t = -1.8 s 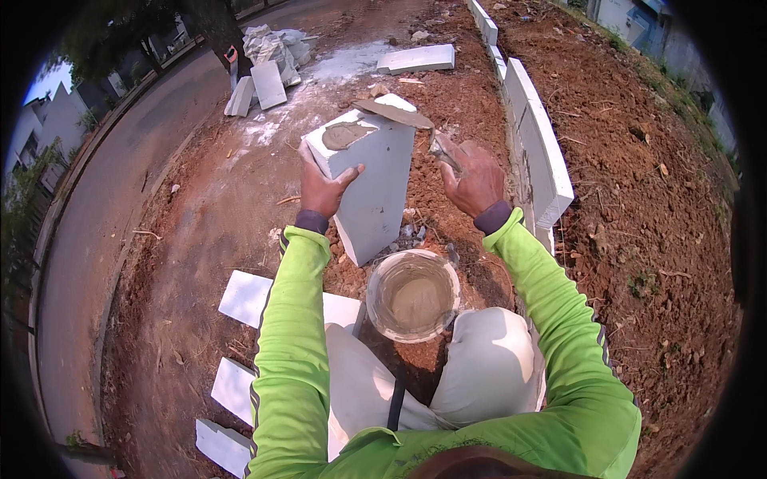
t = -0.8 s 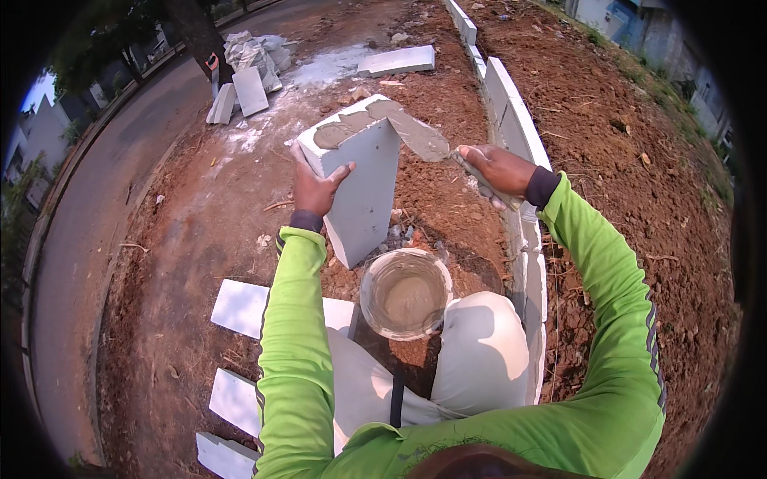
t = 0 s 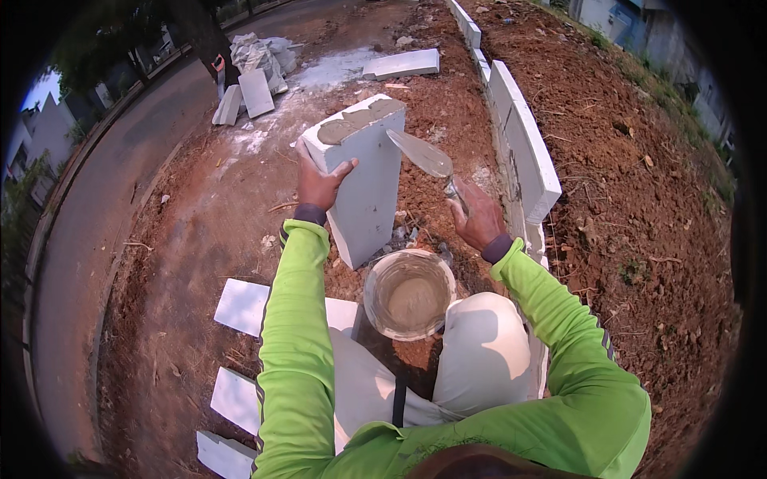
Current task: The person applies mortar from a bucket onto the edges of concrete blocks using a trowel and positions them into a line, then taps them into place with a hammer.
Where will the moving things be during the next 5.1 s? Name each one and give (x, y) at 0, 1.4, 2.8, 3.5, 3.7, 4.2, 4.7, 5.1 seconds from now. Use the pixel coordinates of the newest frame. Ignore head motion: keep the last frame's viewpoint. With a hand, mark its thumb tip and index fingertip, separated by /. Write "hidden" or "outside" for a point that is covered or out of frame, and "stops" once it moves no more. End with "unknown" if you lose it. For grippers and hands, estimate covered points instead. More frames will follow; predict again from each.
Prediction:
trowel with wooden handle: (443, 171) (439, 137) (394, 161) (419, 134) (440, 146) (445, 150) (435, 256) (433, 309)
left hand: (351, 161)/(311, 136) (359, 164)/(315, 136) (353, 161)/(311, 133) (358, 158)/(320, 134) (355, 161)/(314, 138) (358, 159)/(316, 136) (351, 173)/(315, 145) (355, 206)/(319, 181)
right hand: (451, 205)/(455, 182) (448, 172)/(450, 153) (418, 205)/(411, 167) (429, 175)/(431, 145) (448, 190)/(451, 163) (442, 178)/(445, 168) (453, 272)/(457, 266) (433, 275)/(435, 251)

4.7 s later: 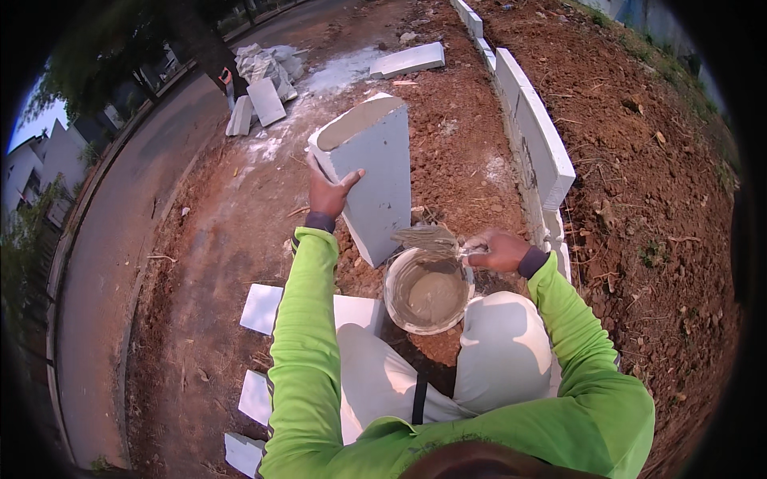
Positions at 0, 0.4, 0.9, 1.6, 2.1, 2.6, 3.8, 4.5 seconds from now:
white concrete block: (369, 177) (373, 175) (360, 221) (575, 171) (653, 270) (602, 264) (596, 272) (591, 251)
trowel with wooden handle: (449, 248) (453, 299) stops
left hand: (360, 172)/(322, 148) (367, 204)/(330, 183) (368, 260)/(355, 248) (496, 29)/(492, 12) (423, 162)/(408, 144) (262, 255)/(260, 250) (251, 303)/(250, 300) (276, 308)/(273, 305)
right hand: (467, 263)/(471, 256) (449, 267)/(451, 243) (405, 234)/(385, 197) unknown

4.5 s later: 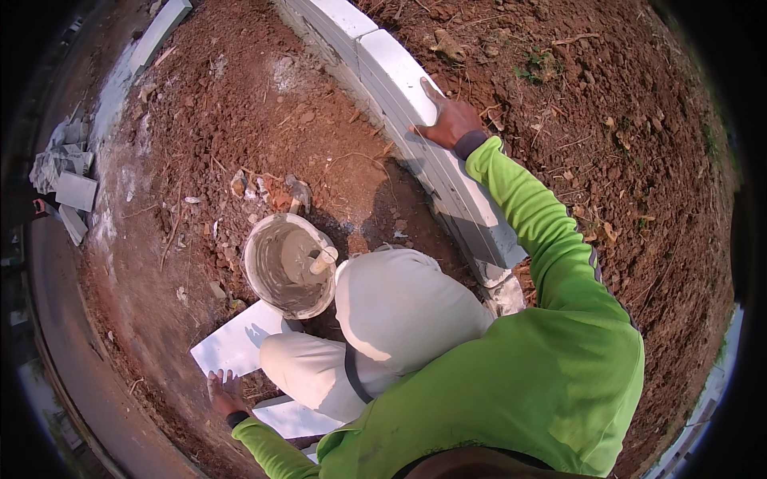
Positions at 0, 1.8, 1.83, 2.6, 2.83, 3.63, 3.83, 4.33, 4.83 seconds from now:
white concrete block: (431, 150) (440, 153) (441, 152) (454, 161) stops
claw hammer with wooden handle: (295, 204) (295, 204) (295, 204) (295, 204) (295, 204) (286, 169) (274, 150) (248, 317) (419, 284)
left hand: (213, 377)/(210, 371) (230, 316)/(227, 306) (231, 313)/(229, 304) (228, 320)/(227, 311) (227, 336)/(226, 326) (239, 341)/(238, 336) (239, 334)/(236, 329) (356, 240)/(330, 210) (445, 248)/(441, 218)
right hand: (418, 127)/(425, 80) (467, 159)/(470, 123) (467, 159)/(469, 123) (411, 153)/(411, 125) (329, 203)/(337, 195) (296, 145)/(298, 145) (270, 109)/(268, 109) (283, 245)/(285, 227) (427, 284)/(426, 256)

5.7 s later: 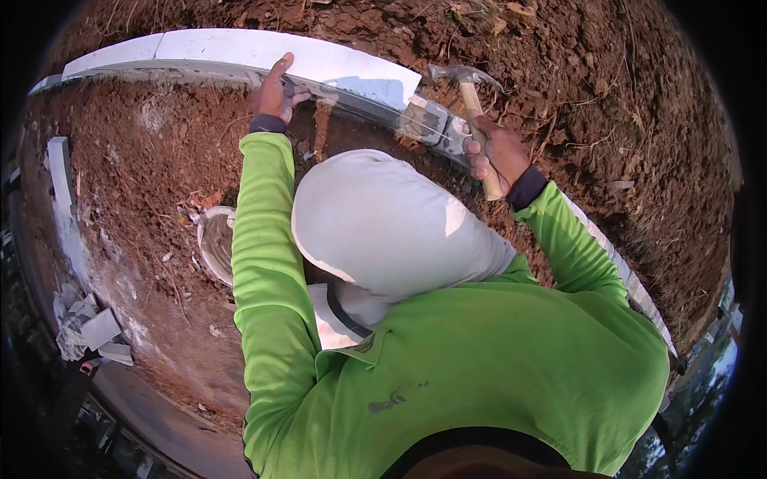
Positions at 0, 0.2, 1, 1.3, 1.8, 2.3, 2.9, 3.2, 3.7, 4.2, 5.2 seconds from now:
claw hammer with wooden handle: (476, 120) (476, 123) (441, 145) (436, 144) (422, 141) (438, 142) (216, 9) (170, 31) (187, 35) (235, 16) (407, 93)
left hand: (287, 58)/(279, 63) (290, 60)/(265, 71) (293, 61)/(245, 76) (293, 59)/(245, 73) (294, 61)/(245, 75) (293, 59)/(246, 74) (292, 59)/(247, 75) (294, 62)/(250, 75) (293, 58)/(251, 73) (292, 59)/(246, 74) (288, 61)/(243, 75)
right hand: (476, 118)/(471, 132) (478, 121)/(471, 132) (455, 128)/(446, 140) (449, 121)/(439, 137) (443, 121)/(432, 133) (459, 122)/(448, 133) (287, 6)/outside (201, 25)/(207, 15) (213, 28)/(221, 19) (275, 20)/(283, 8) (436, 107)/(436, 91)

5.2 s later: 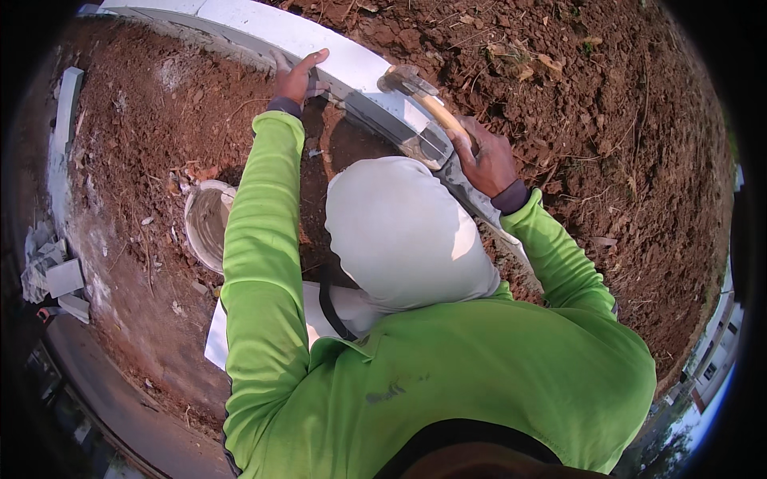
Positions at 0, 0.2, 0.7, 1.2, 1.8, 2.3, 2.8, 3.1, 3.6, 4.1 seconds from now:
claw hammer with wooden handle: (439, 114) (392, 48) outside outside (443, 130) (460, 213) (428, 179) (427, 176) (422, 183) (467, 233)
right hand: (454, 134)/(457, 120) (419, 77)/(420, 61) (259, 5)/(264, 1) (317, 12)/outside (465, 165)/(464, 155) (468, 191)/(467, 196) (444, 160)/(447, 168) (441, 157)/(443, 165) (442, 153)/(442, 163) (472, 196)/(468, 207)

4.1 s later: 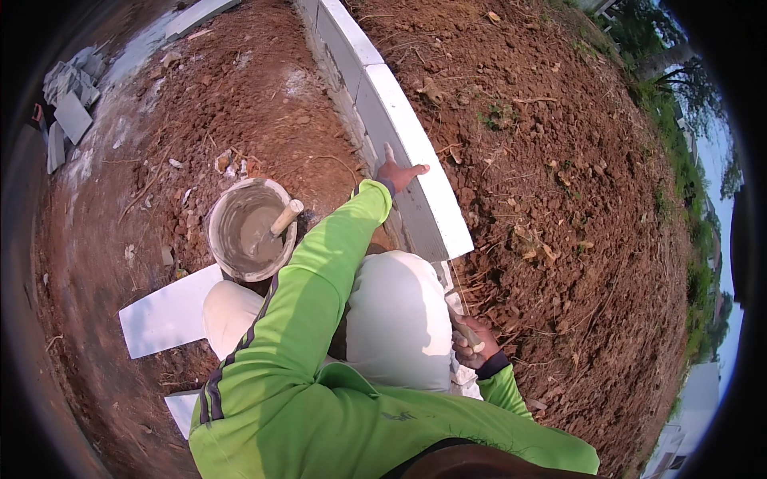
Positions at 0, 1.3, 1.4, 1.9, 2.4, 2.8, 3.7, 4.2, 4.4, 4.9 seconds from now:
trowel with wooden handle: (276, 229) (276, 229) (276, 229) (276, 229) (302, 245) (312, 247) (400, 270) (414, 287) (414, 280) (402, 265)
claw hammer with wooden handle: (464, 329) (329, 251) stops
round mortar bucket: (252, 229) (252, 229) (252, 231) (266, 229) (284, 225) (272, 226) (266, 227) (262, 227) (265, 227) (250, 227)
left hand: (423, 170)/(378, 147) (193, 239)/(189, 237) (200, 239)/(198, 241) (220, 230)/(219, 231) (239, 215)/(239, 217) (224, 218)/(226, 219) (214, 224)/(214, 226) (212, 223)/(207, 227) stops
right hand: (463, 317)/(456, 324) (351, 282)/(348, 282) (354, 279)/(350, 279) (331, 210)/(345, 186) (308, 247)/(323, 236) (350, 264)/(353, 253) (408, 308)/(409, 302) (407, 308)/(417, 304) (406, 302)/(419, 297) (401, 293)/(409, 286)

